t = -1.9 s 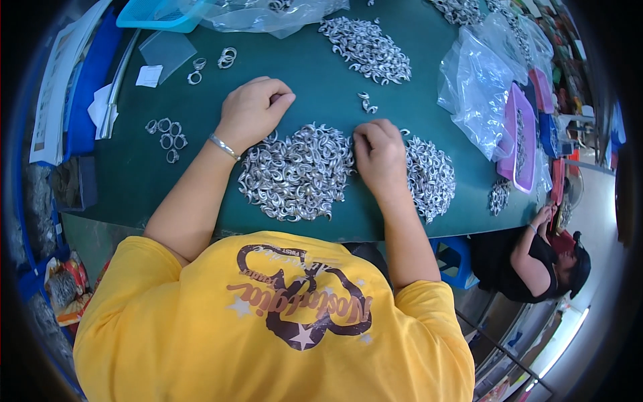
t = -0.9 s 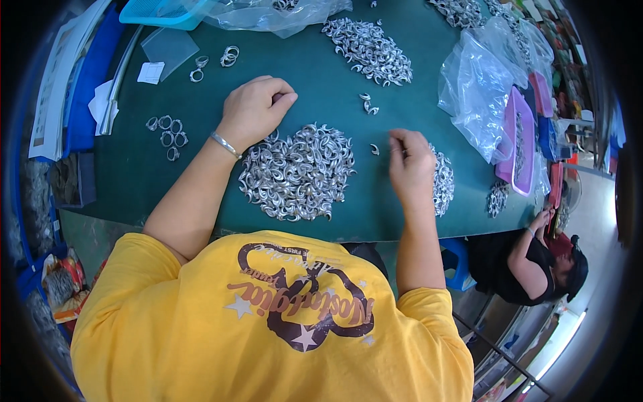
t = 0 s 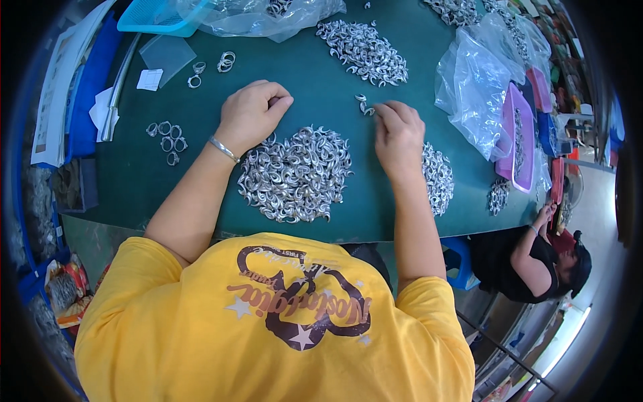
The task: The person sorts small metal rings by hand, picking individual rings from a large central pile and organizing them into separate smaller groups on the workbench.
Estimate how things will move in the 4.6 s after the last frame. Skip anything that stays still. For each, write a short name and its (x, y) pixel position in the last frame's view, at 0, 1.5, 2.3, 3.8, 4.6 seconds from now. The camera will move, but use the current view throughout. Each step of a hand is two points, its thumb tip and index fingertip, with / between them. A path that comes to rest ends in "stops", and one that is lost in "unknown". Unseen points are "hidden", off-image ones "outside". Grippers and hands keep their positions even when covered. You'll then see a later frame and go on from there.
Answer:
right hand: (381, 119)/(380, 110) (378, 123)/(379, 116) (379, 106)/(380, 102) (393, 127)/(386, 117) (374, 131)/(374, 128)

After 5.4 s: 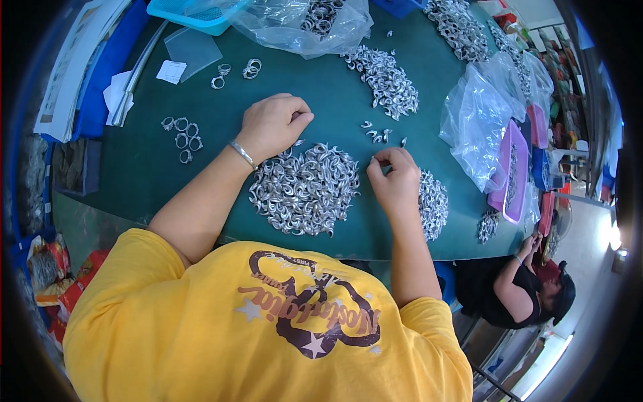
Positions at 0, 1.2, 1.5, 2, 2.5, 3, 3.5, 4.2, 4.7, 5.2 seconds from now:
small curved silver metal piece: (367, 125) (367, 125) (367, 125) (367, 125) (367, 125) (367, 125) (367, 125) (363, 127) (368, 141) hidden
right hand: (373, 159)/(376, 156) (371, 157)/(374, 151) (359, 153)/(356, 147) (367, 149)/(369, 145) (386, 143)/(387, 139) (376, 149)/(377, 145) (391, 152)/(390, 147) (369, 136)/(363, 127) (387, 137)/(384, 130) (424, 173)/(424, 168)

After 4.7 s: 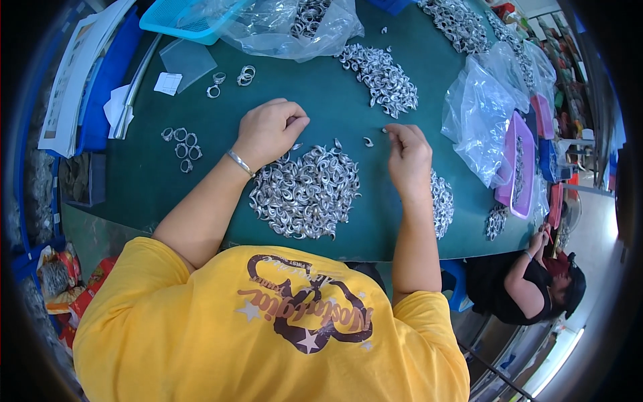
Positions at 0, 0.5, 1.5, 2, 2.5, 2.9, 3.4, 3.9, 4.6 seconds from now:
small curved silver metal piece: (404, 139) (404, 139) (384, 150) (383, 148) hidden hidden hidden hidden hidden
right hand: (387, 136)/(385, 129) (428, 171)/(427, 166) (392, 148)/(393, 144) (397, 147)/(397, 144) (367, 158)/(369, 153) (391, 141)/(391, 135) (376, 145)/(377, 143) (368, 152)/(372, 147) (393, 126)/(380, 112)

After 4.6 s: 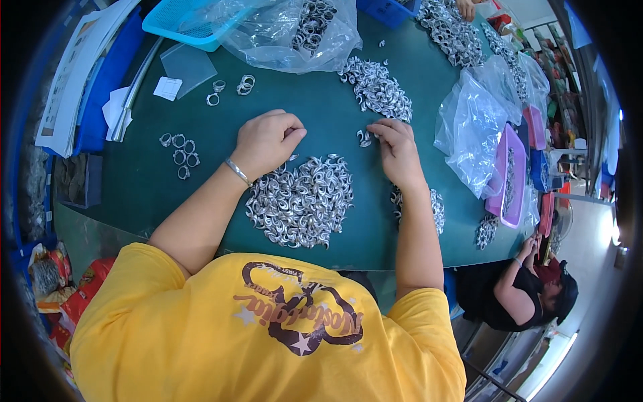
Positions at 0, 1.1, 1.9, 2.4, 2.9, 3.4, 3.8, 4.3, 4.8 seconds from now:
right hand: (388, 138)/(375, 125) (396, 158)/(393, 153) (421, 177)/(421, 174) (386, 155)/(386, 152) (383, 161)/(383, 157) (384, 141)/(383, 138) (407, 149)/(405, 144) (418, 166)/(419, 163) (398, 163)/(398, 161)

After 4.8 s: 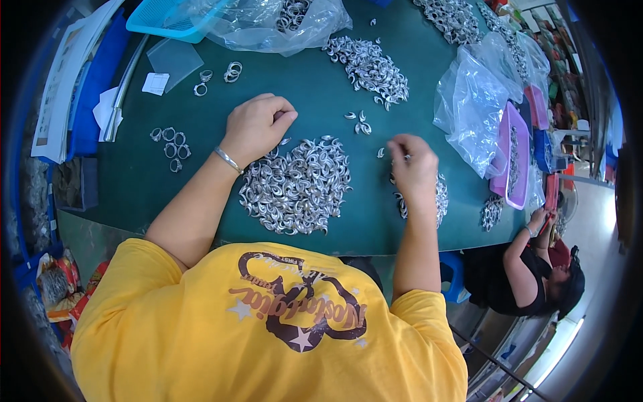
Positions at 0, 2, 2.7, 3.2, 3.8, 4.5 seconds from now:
right hand: (396, 143)/(396, 141) (391, 152)/(390, 147) (358, 144)/(357, 141) (365, 137)/(370, 137) (417, 155)/(412, 147) (386, 146)/(386, 142)

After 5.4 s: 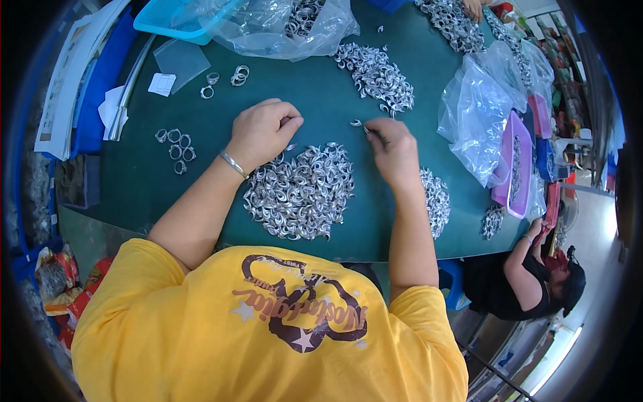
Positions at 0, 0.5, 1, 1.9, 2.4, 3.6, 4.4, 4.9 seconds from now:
right hand: (376, 132)/(372, 125) (357, 134)/(353, 126) (363, 137)/(367, 133) (359, 107)/(359, 102) (401, 148)/(390, 132) (380, 156)/(382, 153) (418, 178)/(418, 179) (378, 160)/(380, 155)

